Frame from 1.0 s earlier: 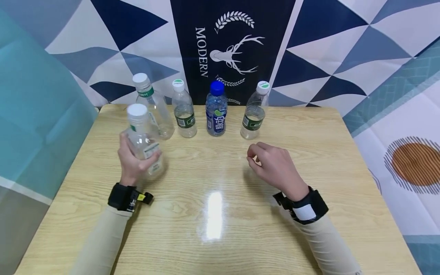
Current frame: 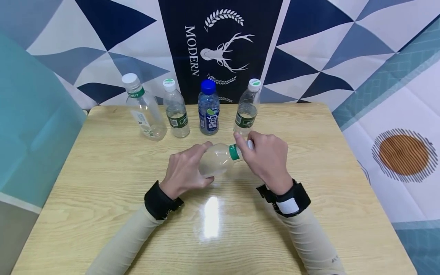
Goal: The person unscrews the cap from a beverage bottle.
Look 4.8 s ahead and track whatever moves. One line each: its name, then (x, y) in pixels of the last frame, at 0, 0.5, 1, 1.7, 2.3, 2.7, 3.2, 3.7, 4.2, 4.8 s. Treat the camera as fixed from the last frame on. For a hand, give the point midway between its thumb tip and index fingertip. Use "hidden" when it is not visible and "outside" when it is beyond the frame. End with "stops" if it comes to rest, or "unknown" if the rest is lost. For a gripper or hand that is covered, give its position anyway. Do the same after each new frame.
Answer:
large clear bottle with green neck band: (214, 160) (215, 158) (214, 160) (212, 158) (209, 156) (209, 156) stops
white bottle cap: (249, 146) (247, 147) (250, 146) (248, 145) (244, 140) (244, 140) (244, 141) (242, 139) stops
left hand: (219, 161) (218, 160) (220, 163) (216, 159) (214, 158) (214, 157) (213, 157) stops

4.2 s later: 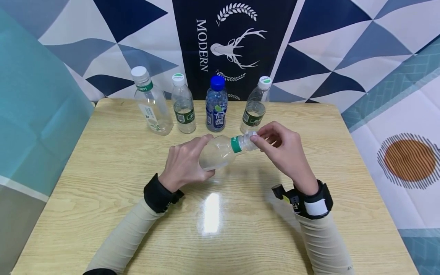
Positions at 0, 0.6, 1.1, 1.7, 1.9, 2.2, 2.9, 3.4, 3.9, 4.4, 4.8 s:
white bottle cap: (254, 139) (252, 138) (253, 139) (252, 139) (253, 140) (252, 140) (261, 141) (295, 150) (296, 164) stops
right hand: (262, 136) (260, 137) (261, 134) (259, 138) (258, 138) (259, 136) (268, 140) (299, 150) (301, 164) (294, 160) (273, 154)

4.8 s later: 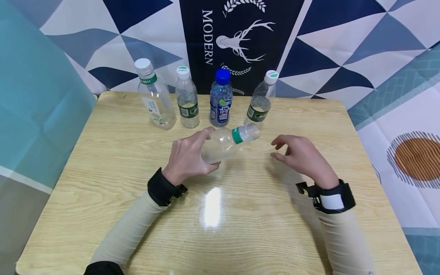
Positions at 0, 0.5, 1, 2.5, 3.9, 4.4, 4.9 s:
large clear bottle with green neck band: (217, 146) (215, 143) (205, 137) (112, 116) (121, 94) stops
left hand: (224, 147) (222, 145) (215, 140) (125, 115) (127, 96) (125, 102) (146, 109)
right hand: (279, 151) (256, 146) (255, 147) (251, 149) (255, 145) stops

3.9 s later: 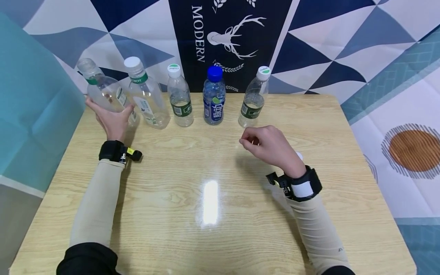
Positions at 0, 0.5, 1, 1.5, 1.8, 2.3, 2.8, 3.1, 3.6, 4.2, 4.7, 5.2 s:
large clear bottle with green neck band: (148, 96) (148, 96) (148, 96) (147, 96) (147, 95) (146, 95) (157, 115) (180, 123) (215, 137) (214, 144) stops
white bottle cap: (133, 63) (133, 63) (133, 63) (133, 63) (133, 62) (131, 62) (152, 83) (196, 97) (245, 118) (257, 134) (257, 133) (258, 130)
left hand: (118, 96) (116, 102) (137, 109) (152, 93) (154, 89) (155, 89) (166, 108) (192, 119) (224, 136) (228, 139) (228, 139) (230, 144)
right hand: (249, 142) (250, 143) (250, 143) (250, 143) (252, 143) (251, 143) (250, 143) (249, 143) (255, 130) (267, 133) stops

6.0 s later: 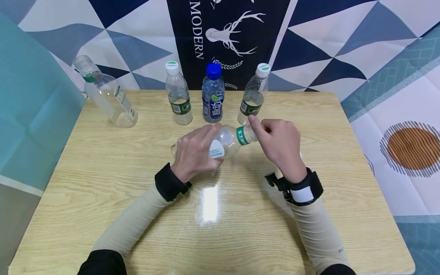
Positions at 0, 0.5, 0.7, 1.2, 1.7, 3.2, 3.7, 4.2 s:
white bottle cap: (256, 131) (252, 124) (251, 122) (250, 120) (250, 118) (252, 120) (252, 122) (265, 119)
right hand: (267, 131) (257, 123) (256, 121) (260, 118) (259, 118) (261, 116) (260, 121) (274, 121)

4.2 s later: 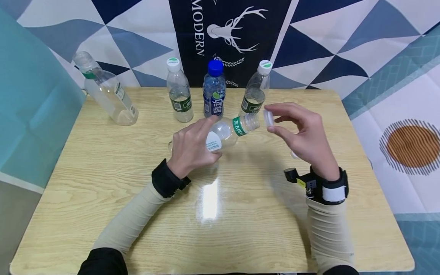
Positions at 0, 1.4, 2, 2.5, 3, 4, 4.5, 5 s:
large clear bottle with green neck band: (211, 137) (208, 135) (204, 130) (194, 123) (145, 107) (143, 90) stops
white bottle cap: (269, 118) (310, 152) stops
left hand: (226, 135) (223, 132) (218, 128) (204, 122) (155, 104) (152, 86) (154, 88) (159, 101)
right hand: (277, 120) (315, 145) (255, 122) (251, 124) (257, 121) stops

